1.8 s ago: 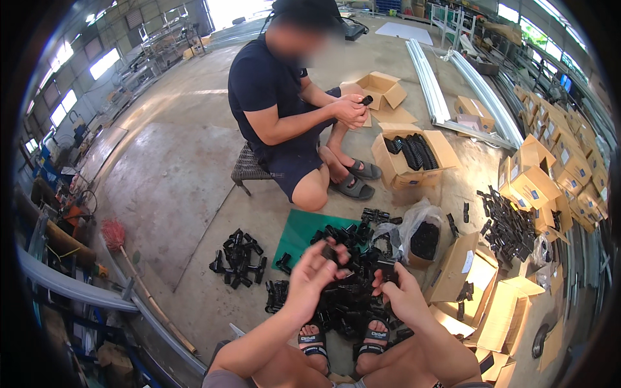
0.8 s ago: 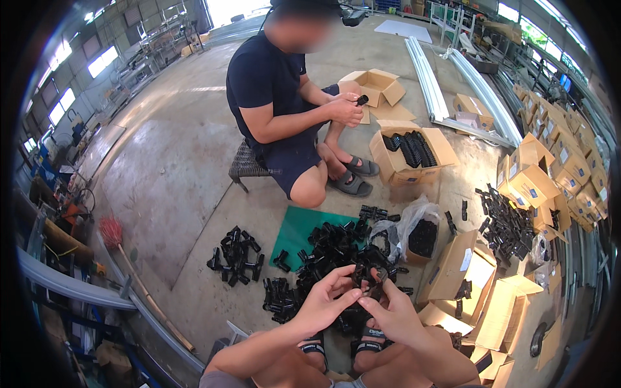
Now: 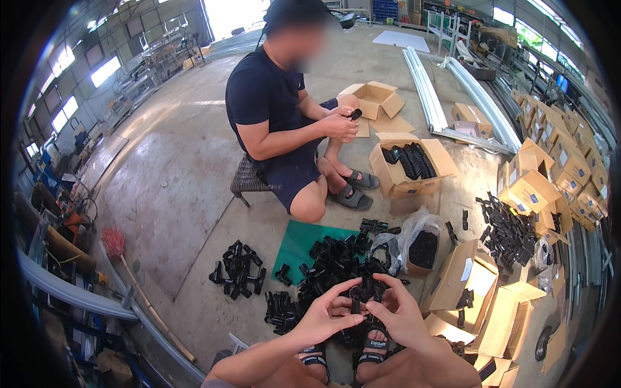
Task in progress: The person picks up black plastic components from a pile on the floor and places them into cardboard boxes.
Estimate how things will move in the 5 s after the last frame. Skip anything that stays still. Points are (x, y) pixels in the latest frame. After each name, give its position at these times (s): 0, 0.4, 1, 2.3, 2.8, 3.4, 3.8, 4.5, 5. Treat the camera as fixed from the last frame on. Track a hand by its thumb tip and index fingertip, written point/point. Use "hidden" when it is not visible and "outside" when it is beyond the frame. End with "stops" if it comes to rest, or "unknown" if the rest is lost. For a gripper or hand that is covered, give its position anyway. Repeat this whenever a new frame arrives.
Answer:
black pipe clamp half: (358, 298) (366, 308) (363, 310) (362, 304) (360, 310) (357, 304) (362, 308) stops
black pipe clamp half: (374, 292) (373, 304) (373, 309) (371, 304) (366, 310) (364, 304) (368, 308) stops
left hand: (361, 319)/(359, 280) (368, 329)/(367, 290) (364, 326)/(364, 291) (364, 326)/(365, 287) (366, 328)/(367, 293) (362, 321)/(362, 288) (366, 323)/(367, 290) (362, 329)/(371, 293) (362, 328)/(363, 288)
right hand: (370, 305)/(377, 278) (367, 305)/(375, 286) (376, 297)/(368, 291) (380, 295)/(373, 286) (372, 302)/(372, 299) (371, 293)/(364, 289) (372, 294)/(369, 289) (372, 301)/(368, 293) (367, 311)/(369, 287)

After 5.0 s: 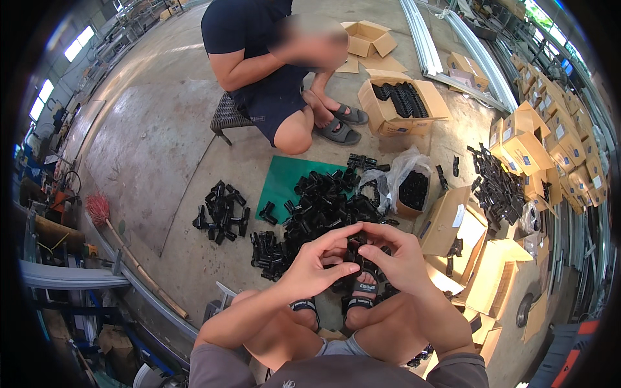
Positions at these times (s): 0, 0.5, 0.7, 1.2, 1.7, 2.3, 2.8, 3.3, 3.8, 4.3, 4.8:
black pipe clamp half: (354, 250) (352, 254) (354, 254) (354, 256) (350, 252) (352, 268) (333, 259) (305, 243) (322, 236) hidden hidden
black pipe clamp half: (361, 250) (358, 254) (360, 253) (359, 255) (356, 256) (356, 269) (337, 260) (309, 245) (326, 235) hidden hidden
left hand: (356, 270)/(356, 225) (356, 270)/(357, 234) (359, 273)/(358, 235) (357, 273)/(356, 238) (356, 277)/(348, 235) (351, 285)/(354, 240) (335, 280)/(336, 240) (315, 259)/(307, 227) (329, 245)/(326, 217) (329, 243)/(336, 201) (336, 254)/(339, 214)
right hand: (361, 250)/(362, 224) (362, 257)/(362, 231) (362, 255)/(362, 232) (360, 254)/(360, 236) (360, 249)/(357, 241) (357, 251)/(354, 245) (426, 190)/(425, 191) (401, 190)/(404, 192) (410, 188)/(411, 186) (366, 220)/(364, 212) (348, 246)/(344, 241)

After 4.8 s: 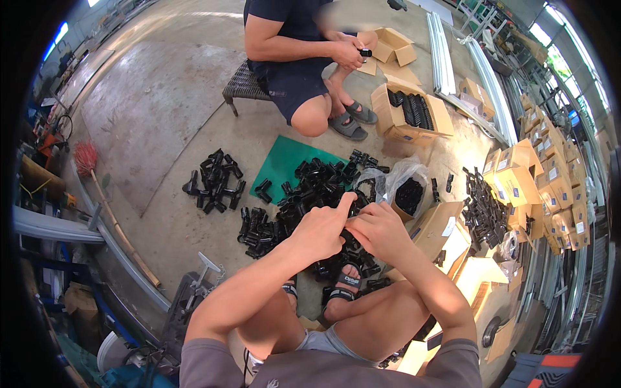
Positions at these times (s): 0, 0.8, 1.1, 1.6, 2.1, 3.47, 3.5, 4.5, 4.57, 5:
black pipe clamp half: hidden (323, 205) (321, 205) (325, 204) (329, 163) (361, 193) (362, 192) (359, 200) stops
black pipe clamp half: hidden (326, 209) (324, 207) (329, 206) (333, 164) (367, 194) (368, 193) (365, 201) stops
left hand: (339, 239)/(350, 199) (322, 223)/(315, 204) (324, 220)/(314, 202) (326, 214)/(320, 190) (337, 172)/(326, 162) (365, 216)/(350, 197) (365, 217)/(350, 197) (358, 221)/(345, 201) stops
right hand: (353, 232)/(351, 227) (386, 184)/(385, 182) (372, 194)/(370, 194) (364, 201)/(363, 202) (370, 201)/(370, 197) (377, 203)/(376, 194) (377, 203)/(376, 195) (375, 211)/(377, 201) stops

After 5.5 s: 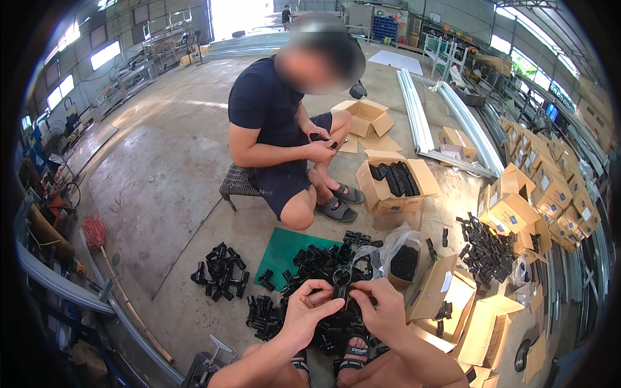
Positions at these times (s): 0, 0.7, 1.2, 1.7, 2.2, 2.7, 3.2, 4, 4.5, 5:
black pipe clamp half: (341, 285) (346, 287) (345, 289) (344, 287) (342, 287) (339, 292) (350, 293) (426, 321) (443, 315) (440, 310)
black pipe clamp half: (345, 285) (351, 288) (350, 289) (349, 288) (347, 288) (344, 292) (355, 294) (429, 322) (445, 316) (442, 311)
left hand: (340, 303)/(330, 289) (342, 308)/(332, 292) (341, 309)/(332, 292) (342, 308)/(332, 290) (340, 309)/(330, 291) (323, 299)/(332, 285) (338, 306)/(338, 291) (333, 308)/(325, 282) (314, 293)/(314, 283) (300, 287)/(300, 279)
right hand: (356, 293)/(358, 286) (356, 298)/(360, 299) (354, 299)/(357, 304) (355, 299)/(359, 292) (358, 291)/(358, 295) (360, 295)/(362, 292) (363, 288)/(369, 273) (427, 308)/(423, 312) (430, 328)/(434, 330) (430, 321)/(435, 316)

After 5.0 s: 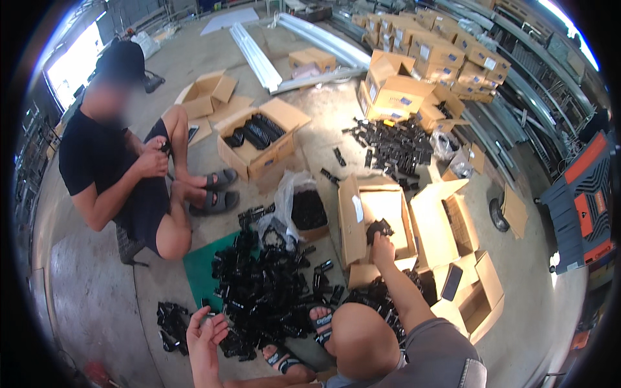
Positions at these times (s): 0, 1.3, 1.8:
black pipe clamp half: (377, 232) (375, 245) (375, 245)
black pipe clamp piece: hidden (235, 318) (248, 313)
left hand: (208, 319)/(207, 308) (249, 324)/(251, 314) (261, 316)/(259, 299)
right hand: (377, 246)/(378, 239) (232, 323)/(231, 299) (246, 310)/(251, 301)

